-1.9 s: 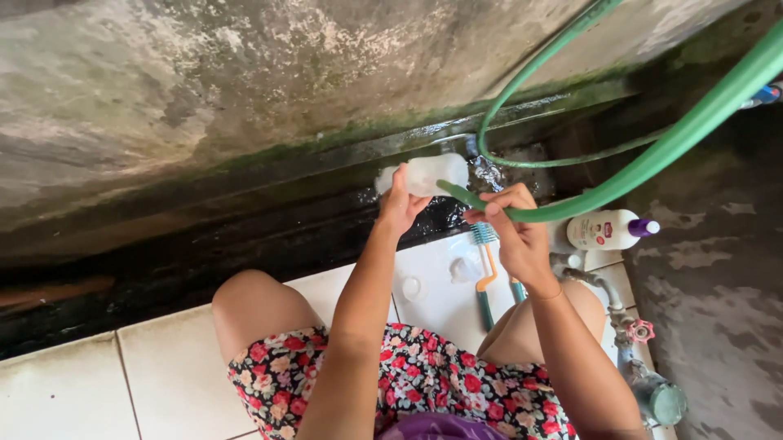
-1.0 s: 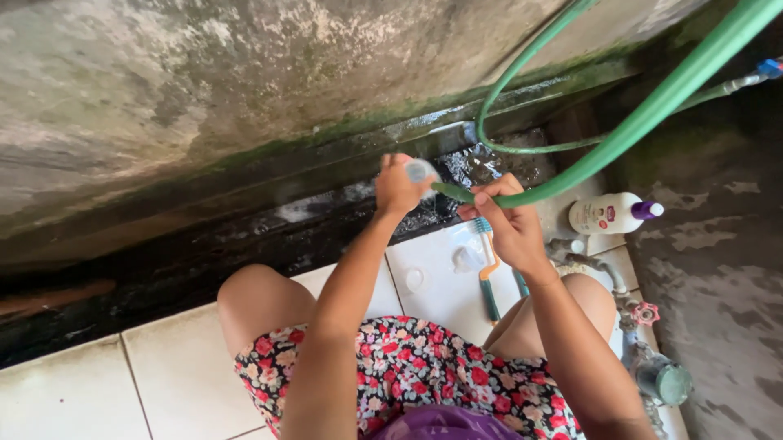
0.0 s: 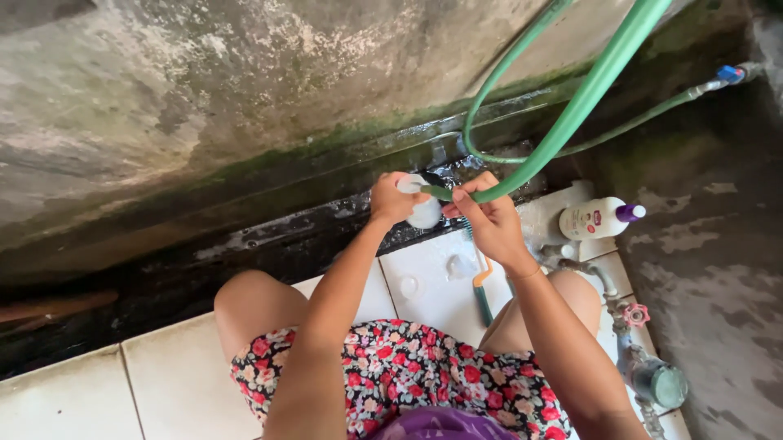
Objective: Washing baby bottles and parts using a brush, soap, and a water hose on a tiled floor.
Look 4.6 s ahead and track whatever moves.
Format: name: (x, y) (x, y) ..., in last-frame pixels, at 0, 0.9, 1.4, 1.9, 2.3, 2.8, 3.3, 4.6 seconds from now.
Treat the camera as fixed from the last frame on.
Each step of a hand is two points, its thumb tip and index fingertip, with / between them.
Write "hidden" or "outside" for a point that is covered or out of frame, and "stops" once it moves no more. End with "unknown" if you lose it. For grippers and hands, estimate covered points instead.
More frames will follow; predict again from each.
clear baby bottle: (421, 205) (413, 167) (415, 202) (402, 191) (394, 189) (424, 176) (408, 163) (395, 170)
green water hose: (575, 112) (588, 127) (563, 116) (549, 117) (551, 114) (559, 116) (625, 122) (557, 121)
left hand: (426, 193)/(407, 176) (382, 158)/(395, 172) (422, 193)/(403, 170) (412, 192)/(385, 163) (406, 193)/(378, 166) (407, 166)/(407, 173) (379, 155)/(397, 165) (411, 173)/(385, 153)
right hand: (459, 193)/(456, 196) (448, 204)/(443, 207) (455, 185)/(451, 189) (449, 189)/(445, 190) (449, 187)/(447, 189) (446, 192)/(443, 194) (479, 182)/(472, 186) (439, 197)/(434, 197)

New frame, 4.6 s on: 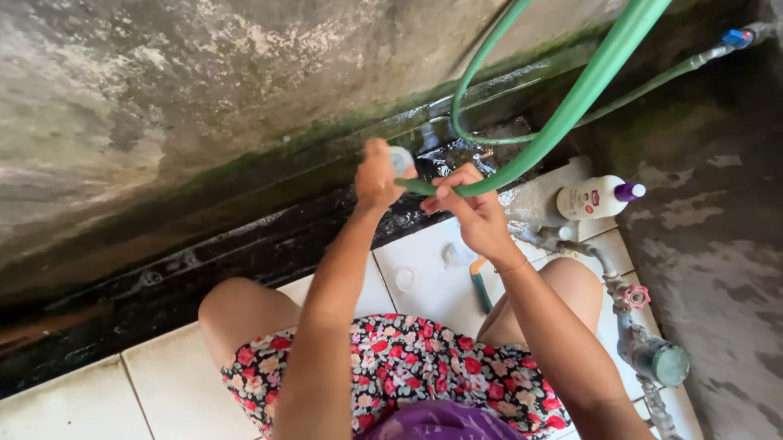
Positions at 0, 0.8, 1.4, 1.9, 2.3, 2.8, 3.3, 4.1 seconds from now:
clear baby bottle: (399, 163) (406, 179) (404, 184) (404, 155) (410, 158) (394, 161) (418, 169) (348, 174)
green water hose: (568, 112) (557, 101) (544, 101) (585, 104) (576, 101) (561, 101) (548, 109) (460, 68)
left hand: (416, 166)/(389, 146) (414, 180)/(397, 163) (414, 175)/(397, 161) (376, 157)/(386, 166) (382, 148)/(382, 159) (413, 175)/(394, 154) (398, 161)/(395, 161) (345, 176)/(374, 186)
right hand: (442, 192)/(437, 193) (450, 177)/(448, 178) (450, 180)/(449, 180) (461, 177)/(461, 178) (451, 182)/(449, 182) (451, 179)/(449, 181) (449, 179)/(448, 179) (450, 239)/(447, 208)

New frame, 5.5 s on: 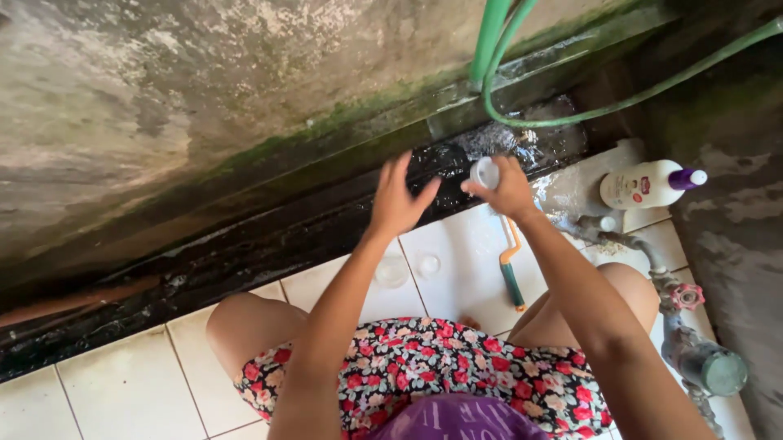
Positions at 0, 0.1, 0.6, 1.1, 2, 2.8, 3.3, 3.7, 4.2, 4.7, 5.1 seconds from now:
green water hose: (488, 37) (488, 37) (476, 62) (494, 61) (468, 67) (444, 52) (439, 37) (434, 37) (432, 38) (445, 42) (427, 48)
bottle nipple with white ring: (485, 174) (478, 161) (481, 153) (492, 131) (474, 144) (464, 142) (471, 122) (473, 135) (459, 133) (458, 131) (462, 112)
left hand: (437, 183)/(408, 150) (474, 123)/(433, 71) (480, 132)/(478, 126) (489, 148)/(492, 142) (463, 138)/(466, 131) (443, 139)/(447, 131) (448, 139)/(454, 130) (442, 131)/(445, 120) (434, 127)/(437, 118) (443, 134)/(447, 123) (440, 140)/(444, 128)
right hand: (464, 189)/(492, 159) (458, 173)/(488, 141) (464, 163)/(482, 120) (480, 119)/(478, 125) (456, 149)/(469, 127) (451, 156)/(469, 122) (494, 99)/(477, 104) (492, 109)/(471, 119) (445, 148)/(460, 132) (444, 144)/(456, 124) (461, 96)/(472, 97)

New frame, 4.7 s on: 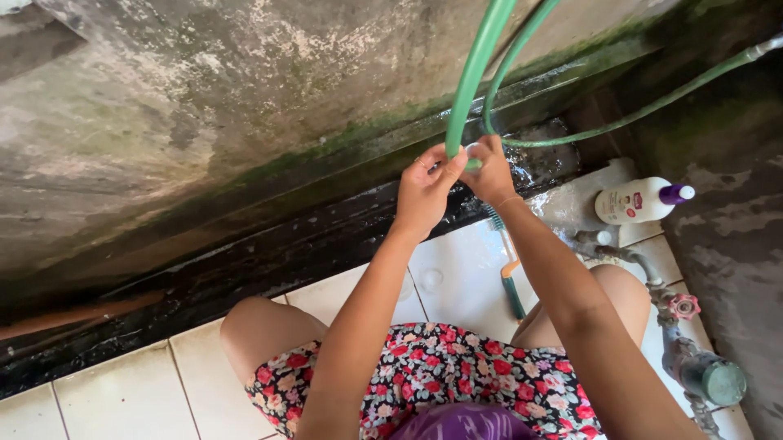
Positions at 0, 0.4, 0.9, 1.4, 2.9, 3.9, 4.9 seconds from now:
green water hose: (473, 70) (461, 73) (466, 77) (456, 84) (458, 108) stops
bottle nipple with white ring: (476, 155) (481, 137) (480, 170) (470, 168) (449, 189) (460, 186) (414, 266)
clear bottle cap: (432, 279) (432, 279) (432, 279) (432, 279) (432, 279) (432, 279) (413, 229)
left hand: (459, 159)/(462, 150) (457, 164)/(460, 154) (452, 160)/(453, 148) (446, 163)/(447, 150) (393, 166)/(411, 159) (373, 235)/(378, 214) (392, 199)/(395, 185)
right hand: (456, 171)/(468, 152) (473, 127)/(484, 127) (499, 150)/(464, 161) (455, 184)/(474, 147) (450, 212)/(453, 168) (457, 200)/(479, 177) (449, 278)/(443, 232)

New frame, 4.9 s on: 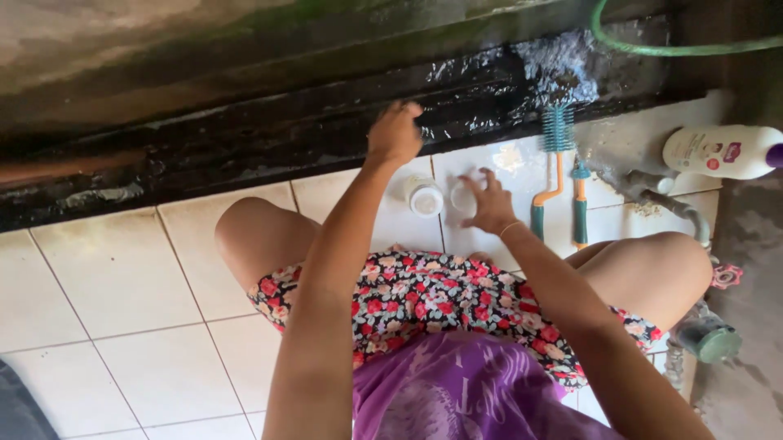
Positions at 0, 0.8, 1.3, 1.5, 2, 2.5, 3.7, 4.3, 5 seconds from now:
green water hose: (602, 31) outside outside outside outside outside outside outside outside
clear bottle cap: (464, 197) (565, 101) (567, 102) (561, 105) (568, 97) (563, 99) (543, 104) stops
left hand: (412, 127)/(418, 110) (595, 61)/(573, 60) (588, 73)/(574, 65) (584, 67)/(575, 61) (586, 72)/(576, 61) (580, 70)/(570, 55) (562, 71)/(557, 58) (558, 77)/(553, 66) (550, 85)/(547, 78)
right hand: (462, 224)/(464, 172) (527, 98)/(545, 69) (548, 81)/(530, 77) (558, 79)/(541, 75) (526, 109)/(556, 68) (559, 78)/(542, 80) (540, 76)/(526, 84) (503, 125)/(516, 97) (509, 120)/(528, 83)

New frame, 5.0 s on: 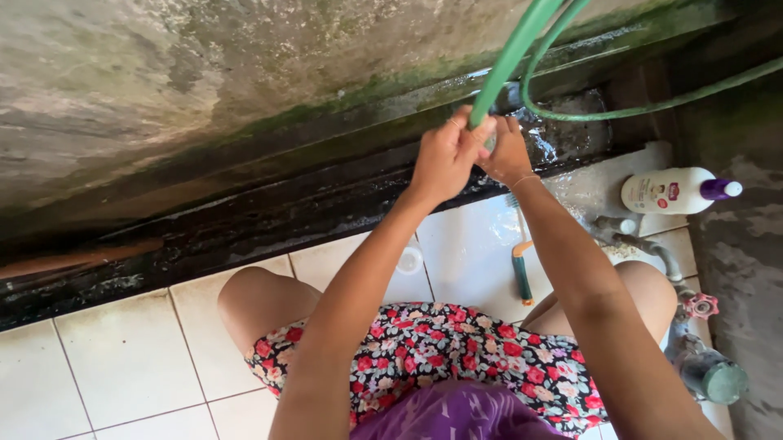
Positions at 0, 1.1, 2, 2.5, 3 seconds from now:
green water hose: (510, 56) (532, 70) (532, 70) (532, 70) (518, 3)
clear bottle cap: (489, 141) (432, 163) (392, 258) stops
large teal and orange bottle brush: (520, 248) (520, 248) (520, 248) (494, 227) (477, 194)
left hand: (490, 124)/(489, 118) (418, 143)/(423, 158) (394, 180)/(385, 175) (460, 112)/(426, 72) (500, 100)/(498, 80)
right hand: (474, 153)/(486, 119) (441, 193)/(424, 150) (416, 273)/(394, 221) (482, 183)/(503, 144) (465, 127)/(493, 96)

